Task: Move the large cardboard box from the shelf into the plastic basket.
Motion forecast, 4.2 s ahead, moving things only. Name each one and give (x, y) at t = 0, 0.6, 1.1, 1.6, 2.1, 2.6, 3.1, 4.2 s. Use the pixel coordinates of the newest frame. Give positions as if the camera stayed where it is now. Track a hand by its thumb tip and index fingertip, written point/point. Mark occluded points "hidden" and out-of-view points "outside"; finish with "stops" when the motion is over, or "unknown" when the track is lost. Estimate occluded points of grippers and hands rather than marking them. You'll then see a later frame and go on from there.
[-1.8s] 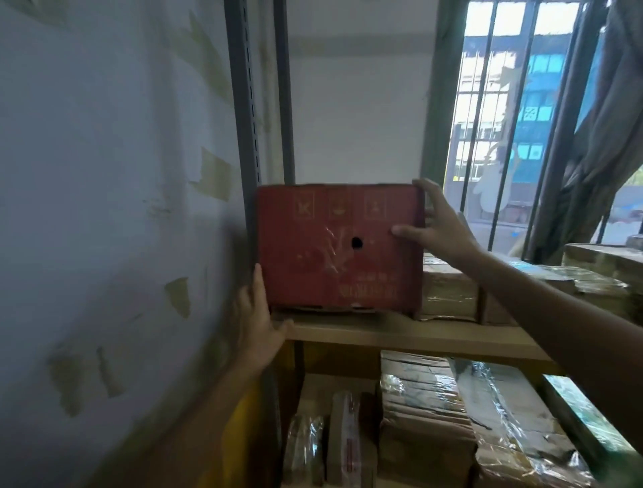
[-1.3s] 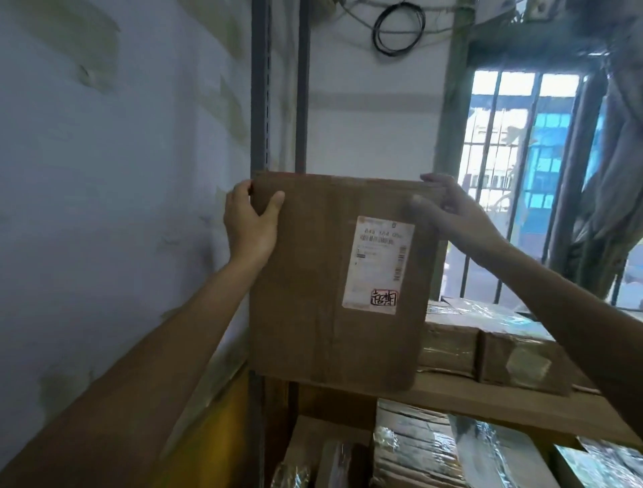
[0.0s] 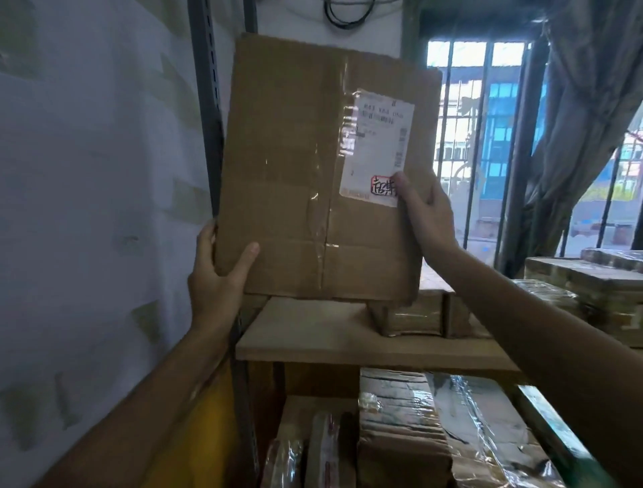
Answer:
large cardboard box with red side: (327, 171) outside hidden outside outside outside outside outside
left hand: (261, 242)/(222, 213) (569, 265)/(512, 197) outside outside outside outside outside outside
right hand: (392, 175)/(403, 165) outside unknown

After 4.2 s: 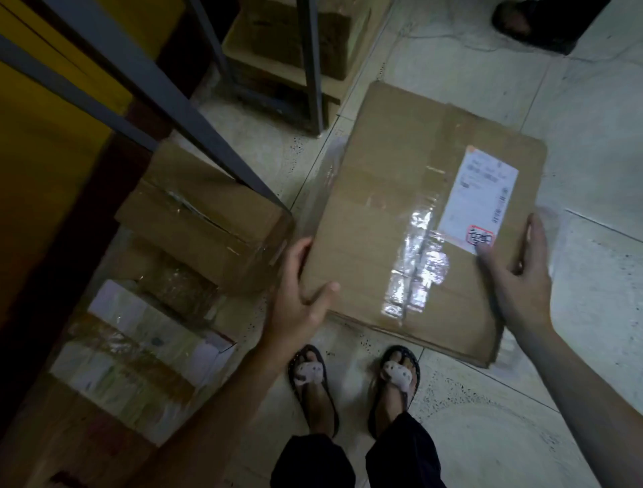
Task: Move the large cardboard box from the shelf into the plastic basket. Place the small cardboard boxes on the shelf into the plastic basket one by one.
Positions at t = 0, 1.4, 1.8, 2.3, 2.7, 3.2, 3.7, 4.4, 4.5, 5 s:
large cardboard box with red side: (427, 223) (431, 230) (433, 236) (408, 232) (394, 243) (390, 237) (634, 474) hidden hidden hidden
left hand: (338, 283)/(317, 236) (392, 313)/(326, 257) (333, 266)/(292, 204) (332, 294)/(304, 235) (333, 267)/(322, 235) (328, 281)/(320, 244) unknown
right hand: (477, 243)/(530, 211) (475, 187)/(475, 130) (529, 180)/(554, 199) (466, 196)/(494, 164) (421, 234)/(473, 226) (419, 230)/(453, 208) outside unknown

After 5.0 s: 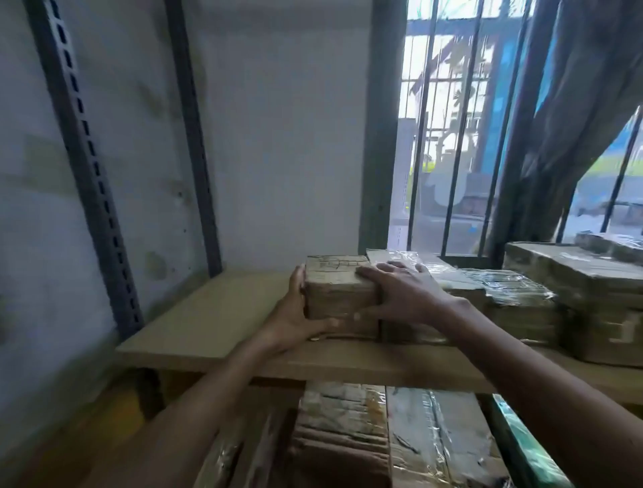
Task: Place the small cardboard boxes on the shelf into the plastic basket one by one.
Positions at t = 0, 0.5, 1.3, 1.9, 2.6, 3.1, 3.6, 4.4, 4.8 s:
small cardboard box with white label: (342, 294) (321, 258) (306, 240) (316, 274) (313, 297) stops
taped cardboard box with yellowish label: (432, 297) (432, 297) (432, 297) (432, 297) (432, 297) (432, 297) (425, 296) (464, 231) (456, 230)
left hand: (341, 323)/(308, 262) (321, 285)/(286, 236) (308, 299)/(264, 215) (312, 305)/(290, 242) (308, 286)/(296, 261) (393, 294)/(388, 254) (395, 318)/(382, 272) (442, 256)/(387, 194) (401, 222)/(378, 183)
right hand: (354, 315)/(355, 267) (334, 282)/(336, 227) (341, 196)/(330, 195) (327, 239)/(338, 214) (316, 263)/(326, 269) (399, 246)/(409, 229) (430, 267)/(428, 263) (482, 175)/(477, 147) (465, 183)/(465, 155)

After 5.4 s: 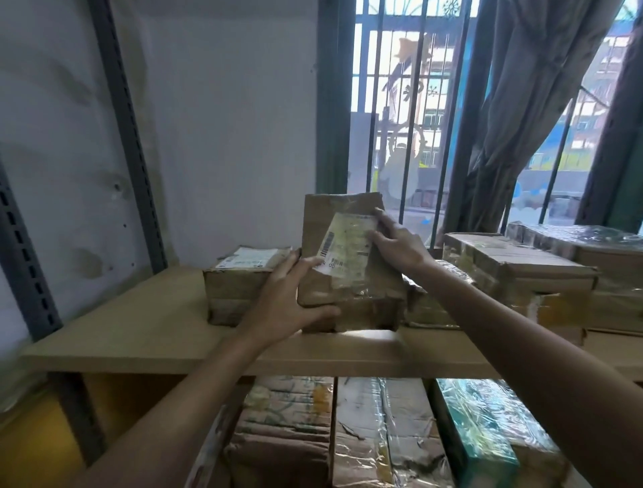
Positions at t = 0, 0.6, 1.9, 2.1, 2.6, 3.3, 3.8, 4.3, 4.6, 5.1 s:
taped cardboard box with yellowish label: (350, 262) (316, 281) (297, 281) stops
smallest tape-wrapped cardboard box: (434, 300) (434, 300) (437, 254) (435, 253) (426, 244) (412, 296) (390, 285) (405, 291) stops
long cardboard box with yellow tape and stickers: (522, 284) (522, 284) (522, 284) (522, 284) (522, 284) (522, 284) (522, 284) (522, 284) (513, 287) (513, 238)
left hand: (343, 311)/(327, 257) (299, 284)/(286, 265) (429, 286)/(392, 246) (415, 267)/(383, 225) (422, 289)/(380, 235) (406, 309)/(380, 272) (400, 332)/(393, 300) (513, 320)/(474, 270) (538, 332)/(492, 278) (518, 238)/(514, 230)
right hand: (370, 224)/(373, 206) (334, 263)/(333, 268) (451, 213)/(447, 249) (460, 195)/(435, 235) (445, 212)/(445, 194) (420, 275)/(425, 261) (401, 264)/(403, 259) (495, 232)/(484, 216) (546, 283)/(535, 258) (553, 236)/(553, 185)

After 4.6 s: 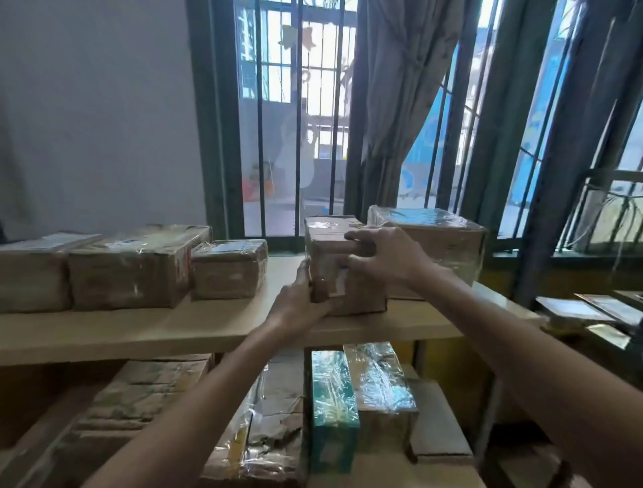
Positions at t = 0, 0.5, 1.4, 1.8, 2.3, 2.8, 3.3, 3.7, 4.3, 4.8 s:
long cardboard box with yellow tape and stickers: (344, 264) (333, 216) (319, 224) (319, 230) (489, 374) outside outside outside outside outside
left hand: (341, 301)/(314, 255) (294, 212)/(297, 205) (308, 263)/(270, 214) (299, 277)/(274, 230) (448, 420)/(420, 328) outside outside outside outside outside
right hand: (339, 255)/(344, 234) (333, 211)/(346, 165) (335, 148)/(348, 131) (340, 143)/(355, 128) (539, 305)/(546, 283) outside outside outside outside outside

